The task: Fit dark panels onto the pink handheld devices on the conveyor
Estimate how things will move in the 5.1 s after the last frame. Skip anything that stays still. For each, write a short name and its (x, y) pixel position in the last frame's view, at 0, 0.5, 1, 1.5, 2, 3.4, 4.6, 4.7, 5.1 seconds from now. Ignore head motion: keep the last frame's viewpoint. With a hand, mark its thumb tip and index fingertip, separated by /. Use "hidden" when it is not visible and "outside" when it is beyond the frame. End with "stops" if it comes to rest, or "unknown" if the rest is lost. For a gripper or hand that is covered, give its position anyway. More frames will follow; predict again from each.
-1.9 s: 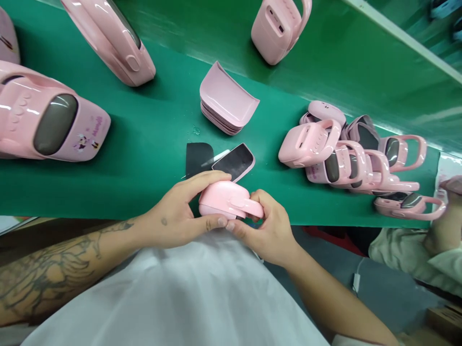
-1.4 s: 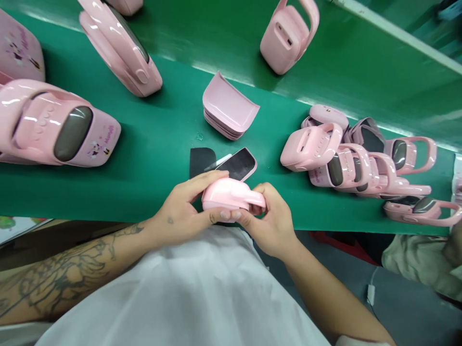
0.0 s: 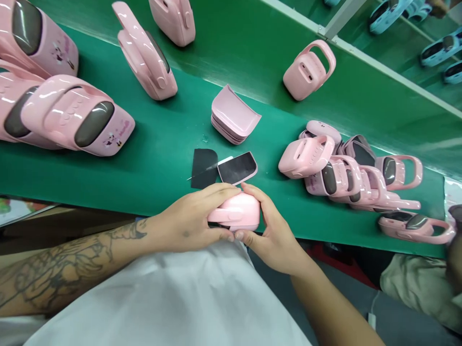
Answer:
pink handheld device with handle: (235, 211) (236, 210) (254, 203) (273, 134) (284, 59) (411, 34) stops
pink handheld device with handle: (307, 72) (307, 72) (307, 72) (307, 72) (307, 72) (283, 107) (172, 202) (175, 199) (183, 192)
pink handheld device with handle: (173, 19) (173, 19) (173, 19) (173, 19) (173, 19) (185, 69) stops
left hand: (232, 231)/(245, 193) (233, 227)/(245, 189) (239, 225)/(241, 174) (233, 164)/(237, 101) (163, 80)/(165, 49) (181, 76)/(208, 34) (134, 213)/(185, 160) (144, 204)/(190, 158) (158, 195)/(194, 153)
right hand: (231, 234)/(243, 187) (235, 229)/(243, 187) (287, 213)/(281, 179) (271, 157)/(298, 134) (286, 56)/(291, 59) (319, 44)/(305, 84) (250, 161)/(249, 163) (250, 162)/(248, 164) (256, 167)/(254, 169)

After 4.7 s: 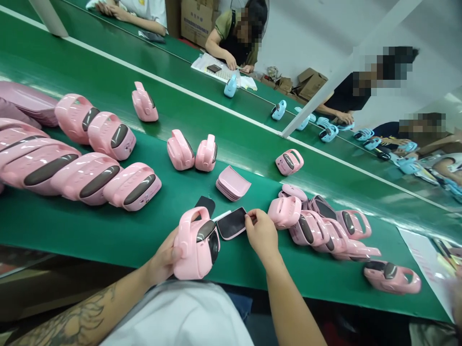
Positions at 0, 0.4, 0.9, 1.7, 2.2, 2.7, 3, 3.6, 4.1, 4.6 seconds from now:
pink handheld device with handle: (196, 245) (201, 240) (205, 223) (211, 218) (210, 250) (212, 238) (212, 238) (214, 238) (217, 234) (216, 238)
pink panel with dark lining: (232, 223) (233, 224) (240, 212) (223, 225) (221, 254) (225, 236) (225, 239) (225, 242) (228, 237) (225, 244)
left hand: (187, 245)/(209, 212) (195, 239)/(211, 208) (209, 227)/(213, 195) (202, 211)/(221, 196) (209, 206)/(231, 222) (215, 230)/(229, 218) (216, 230)/(224, 215) (224, 236)/(226, 217) (227, 229)/(230, 215) (230, 232)/(231, 216)
right hand: (247, 214)/(246, 217) (253, 219)/(251, 220) (255, 212)/(257, 217) (241, 242)/(233, 226) (213, 287)/(225, 227) (216, 281)/(231, 208) (214, 274)/(229, 213) (215, 271)/(229, 217) (216, 266)/(230, 213) (216, 270)/(231, 221)

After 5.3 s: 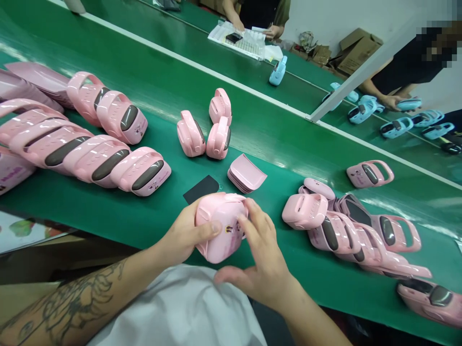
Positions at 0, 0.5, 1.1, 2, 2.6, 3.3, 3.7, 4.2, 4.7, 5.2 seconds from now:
pink handheld device with handle: (220, 227) (228, 216) (231, 225) (241, 215) (247, 202) (255, 201) (252, 204) (312, 146) (324, 153) (334, 159)
pink panel with dark lining: (226, 233) (225, 233) (225, 247) (240, 236) (252, 228) (266, 219) (268, 223) (296, 156) hidden hidden
pink panel with dark lining: (250, 208) (250, 208) (250, 208) (250, 208) (250, 208) (250, 208) (250, 208) (250, 208) (240, 218) (251, 219)
left hand: (222, 223)/(231, 197) (217, 247)/(223, 189) (219, 239)/(226, 196) (202, 180)/(235, 191) (203, 151)/(239, 176) (258, 235)/(244, 163) (262, 249)/(249, 174) (241, 197)/(248, 176) (226, 240)/(237, 230) (220, 223)/(234, 235)
right hand: (220, 276)/(242, 221) (261, 226)/(240, 205) (249, 247)/(242, 215) (289, 224)/(256, 199) (318, 212)/(262, 186) (288, 211)/(264, 188) (278, 212)/(252, 193) (302, 152)/(306, 148) unknown

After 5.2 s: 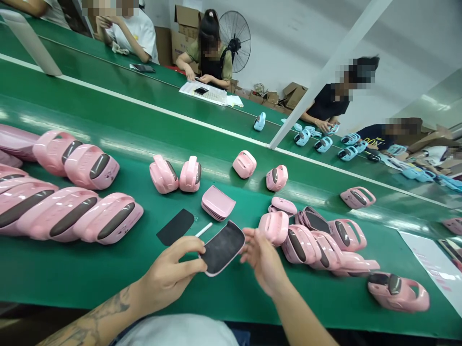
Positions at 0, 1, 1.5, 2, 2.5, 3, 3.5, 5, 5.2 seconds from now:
pink handheld device with handle: (244, 164) (248, 193) (253, 219) (220, 243) (190, 255) (182, 277) (180, 282) (174, 283) (173, 284)
pink panel with dark lining: (222, 248) (318, 268) (277, 238) (234, 264) (214, 272) (194, 280) (192, 284) (189, 291) (188, 293)
right hand: (255, 226)/(241, 229) (327, 256)/(285, 235) (281, 228)/(258, 212) (245, 236)/(220, 222) (220, 260)/(207, 237) (183, 314)/(206, 244) (183, 316)/(203, 248) (175, 331)/(202, 258) (177, 320)/(199, 261)

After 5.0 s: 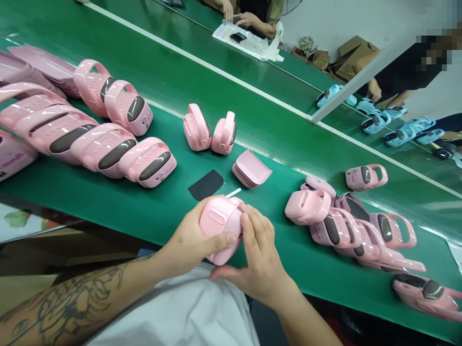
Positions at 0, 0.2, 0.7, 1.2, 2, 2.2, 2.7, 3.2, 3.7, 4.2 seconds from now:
pink handheld device with handle: (221, 228) (220, 229) (220, 235) (225, 228) (224, 207) (236, 211) (239, 221) (236, 218) (233, 218) (228, 219)
pink panel with dark lining: (231, 239) (230, 240) (228, 248) (232, 236) (231, 216) (235, 227) (232, 242) (229, 239) (224, 237) (222, 240)
left hand: (239, 234)/(232, 201) (237, 239)/(233, 201) (235, 249)/(228, 204) (241, 225)/(235, 208) (220, 225)/(217, 181) (232, 236)/(228, 188) (232, 234)/(237, 198) (214, 223)/(232, 201) (203, 183)/(226, 193) (210, 174)/(208, 197)
right hand: (209, 269)/(243, 212) (211, 261)/(241, 214) (213, 264)/(240, 224) (210, 262)/(243, 207) (262, 221)/(227, 206) (257, 220)/(239, 203) (250, 244)/(249, 209) (242, 246)/(249, 204) (239, 249)/(247, 209) (225, 243)/(247, 201)

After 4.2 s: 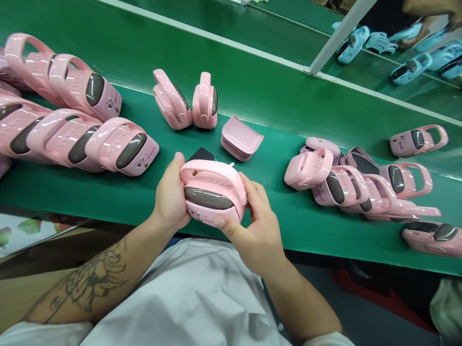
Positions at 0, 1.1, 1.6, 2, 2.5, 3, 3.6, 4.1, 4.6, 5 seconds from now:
pink handheld device with handle: (213, 194) (221, 213) (222, 213) (222, 210) (225, 217) (219, 218) (217, 216) (220, 222) (211, 213) (216, 219)
pink panel with dark lining: (209, 216) hidden hidden hidden (234, 233) (223, 233) hidden hidden hidden (223, 234)
left hand: (184, 149)/(190, 176) (220, 232)/(235, 193) (224, 224)/(229, 198) (223, 222)/(231, 201) (222, 232)/(234, 207) (214, 238)/(225, 198) (223, 238)/(226, 202) (229, 237)/(224, 208) (221, 233)/(219, 197) (220, 241)/(221, 200)
right hand: (209, 218)/(233, 172) (219, 237)/(221, 202) (225, 231)/(231, 199) (227, 229)/(229, 198) (222, 245)/(229, 186) (225, 241)/(227, 192) (220, 235)/(223, 198) (223, 241)/(220, 204) (221, 232)/(216, 193) (221, 238)/(222, 193)

